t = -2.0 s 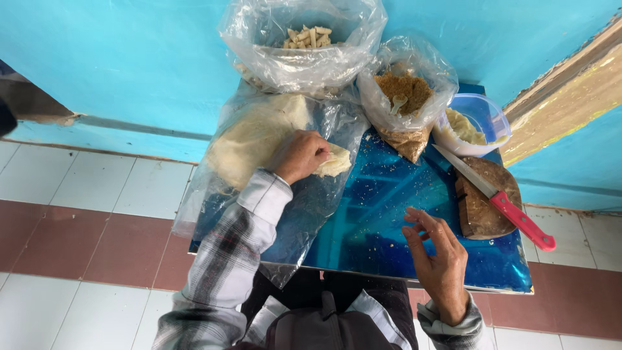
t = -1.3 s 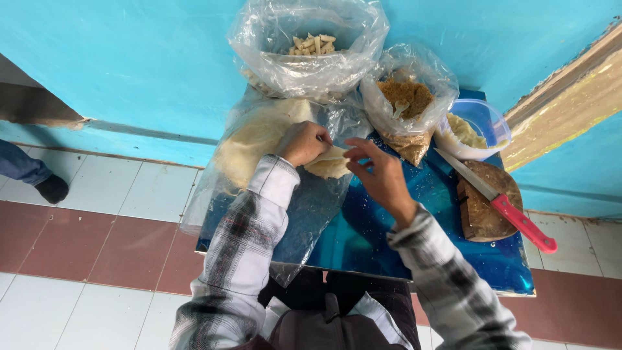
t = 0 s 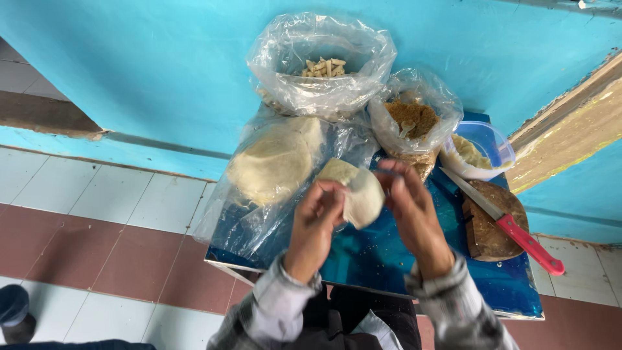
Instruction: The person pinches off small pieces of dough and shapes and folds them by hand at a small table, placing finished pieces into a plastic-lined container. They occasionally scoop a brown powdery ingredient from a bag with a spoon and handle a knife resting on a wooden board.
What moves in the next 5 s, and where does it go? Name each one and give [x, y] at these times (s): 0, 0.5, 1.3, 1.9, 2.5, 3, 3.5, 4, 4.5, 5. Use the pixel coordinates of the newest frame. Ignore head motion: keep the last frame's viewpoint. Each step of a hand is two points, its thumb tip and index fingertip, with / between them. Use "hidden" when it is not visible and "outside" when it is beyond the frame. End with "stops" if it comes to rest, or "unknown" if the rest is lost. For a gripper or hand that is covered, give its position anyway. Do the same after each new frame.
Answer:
thin pale dough wrapper: [363, 197] [406, 281] [413, 305] [387, 276] [392, 283] [388, 282] [391, 285] [391, 280] [426, 253] [396, 247]
ragged-edged thin dough wrapper: [362, 199] [402, 283] [408, 304] [386, 275] [391, 283] [388, 281] [390, 284] [376, 282] [347, 254] [329, 211]
left hand: [340, 196]/[345, 194] [388, 303]/[377, 241] [390, 308]/[396, 291] [387, 300]/[387, 288] [391, 305]/[377, 302] [390, 296]/[385, 280] [383, 288]/[385, 281] [365, 276]/[363, 262] [324, 244]/[322, 231] [319, 206]/[318, 195]
right hand: [392, 189]/[386, 173] [435, 275]/[442, 242] [429, 306]/[444, 280] [399, 301]/[417, 274] [397, 303]/[417, 282] [399, 302]/[415, 287] [384, 296]/[402, 282] [411, 276]/[405, 269] [453, 251]/[447, 251] [378, 263]/[380, 241]

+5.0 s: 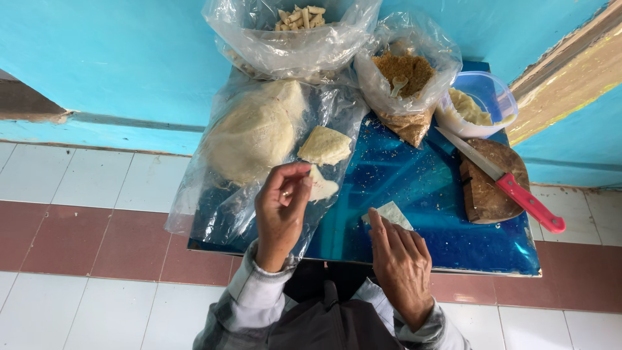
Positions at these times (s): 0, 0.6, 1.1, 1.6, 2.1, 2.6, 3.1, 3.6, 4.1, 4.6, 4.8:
thin pale dough wrapper: [391, 216] [390, 226] [392, 226] [394, 226] [387, 227] [383, 230] [368, 216] stops
ragged-edged thin dough wrapper: [318, 185] [354, 203] [379, 225] [337, 144] [324, 149] stops
left hand: [307, 180]/[305, 168] [335, 195]/[340, 180] [361, 207]/[365, 200] [330, 132]/[327, 118] [377, 229]/[372, 215] [375, 219]/[372, 210] [357, 208]/[353, 194] [359, 229]/[359, 220] [360, 233]/[360, 219] stops
right hand: [373, 233]/[374, 210] [409, 220]/[404, 210] [394, 221]/[387, 196] [397, 164]/[396, 148] [394, 225]/[397, 217] [393, 221]/[392, 213] [458, 137]/[464, 115] [459, 131]/[459, 114] [489, 125]/[479, 108] [392, 215]/[366, 201] [407, 210]/[380, 191]

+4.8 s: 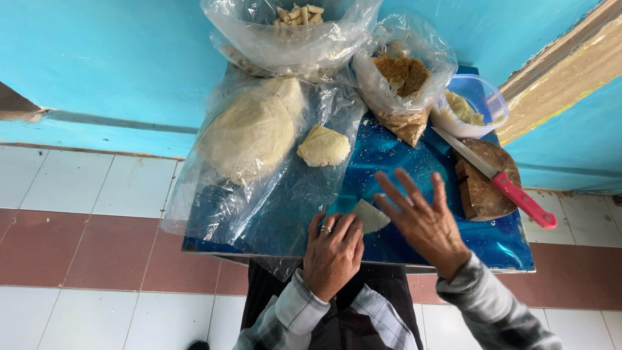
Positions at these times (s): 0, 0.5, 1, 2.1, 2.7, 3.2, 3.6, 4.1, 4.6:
small cream plastic spoon: [398, 86] [398, 86] [398, 86] hidden [405, 73] [399, 80] [408, 77] [379, 207] [371, 214]
left hand: [361, 237]/[360, 221] [360, 240]/[358, 227] [358, 240]/[356, 227] [354, 241]/[353, 228] [354, 238]/[354, 227] [350, 240]/[352, 229] [350, 239]/[352, 228] [347, 229]/[349, 216] [354, 231]/[356, 196]
right hand: [403, 210]/[376, 191] [412, 213]/[383, 206] [401, 219]/[376, 206] [394, 94]/[404, 84] [429, 70]/[425, 70] [419, 72]/[418, 69] [436, 78]/[431, 75] [421, 210]/[415, 207] [411, 232]/[404, 222]

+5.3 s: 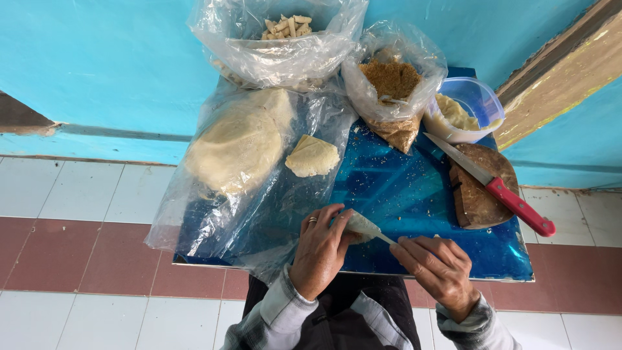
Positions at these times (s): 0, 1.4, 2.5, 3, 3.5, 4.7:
thin pale dough wrapper: [358, 233] [358, 229] [356, 223] [355, 219] [351, 217] [358, 225]
small cream plastic spoon: [367, 228] [382, 90] stops
left hand: [349, 239]/[350, 211] [350, 243]/[343, 228] [353, 239]/[357, 223] [349, 243]/[361, 226] [348, 227]/[351, 201] [350, 234]/[353, 230]
right hand: [402, 257]/[393, 243] [377, 231]/[383, 225] [371, 242]/[369, 232] [364, 247]/[363, 231] [360, 230]/[358, 221] [364, 231]/[365, 225]

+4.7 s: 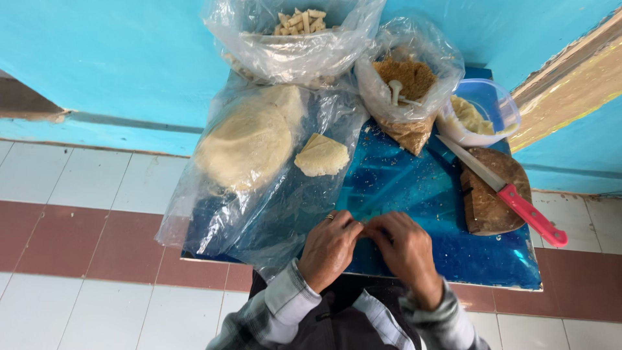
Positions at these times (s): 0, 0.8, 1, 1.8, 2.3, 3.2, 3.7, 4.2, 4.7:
ragged-edged thin dough wrapper: [322, 157] [322, 157] [322, 157] [322, 157] [325, 146] [400, 245] [381, 223] stops
left hand: [356, 234]/[359, 230] [358, 224]/[358, 216] [360, 222]/[359, 216] [355, 198]/[358, 196] [327, 170]/[331, 163] [390, 251]/[386, 231] [369, 224]/[366, 206] [366, 237]/[366, 232] [364, 238]/[365, 233]
right hand: [370, 232]/[372, 225] [371, 232]/[370, 222] [374, 230]/[369, 215] [392, 28]/[374, 7] [327, 158]/[335, 145] [395, 237]/[385, 212] [385, 205]/[380, 186] [451, 139]/[466, 127] [461, 142]/[471, 126]

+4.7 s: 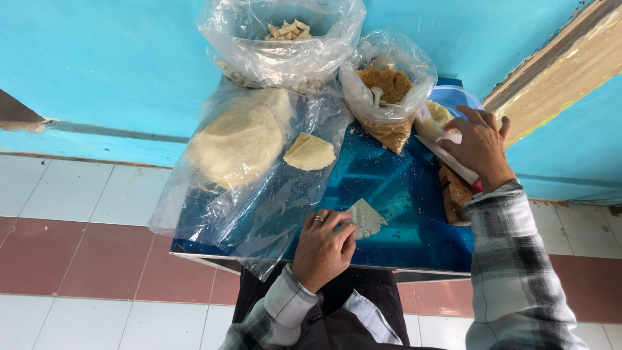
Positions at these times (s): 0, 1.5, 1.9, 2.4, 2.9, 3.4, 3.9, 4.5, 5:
small cream plastic spoon: [377, 95] [377, 95] [377, 95] [377, 95] [384, 84] [388, 77] [387, 86] [392, 75] [387, 76]
right hand: [439, 147]/[447, 132] [392, 209]/[369, 192] [404, 213]/[376, 193] [403, 104]/[402, 97] [378, 97]/[389, 87] [406, 80]/[407, 86] [399, 77]/[386, 69] [411, 70]/[405, 72] [401, 115]/[411, 113]

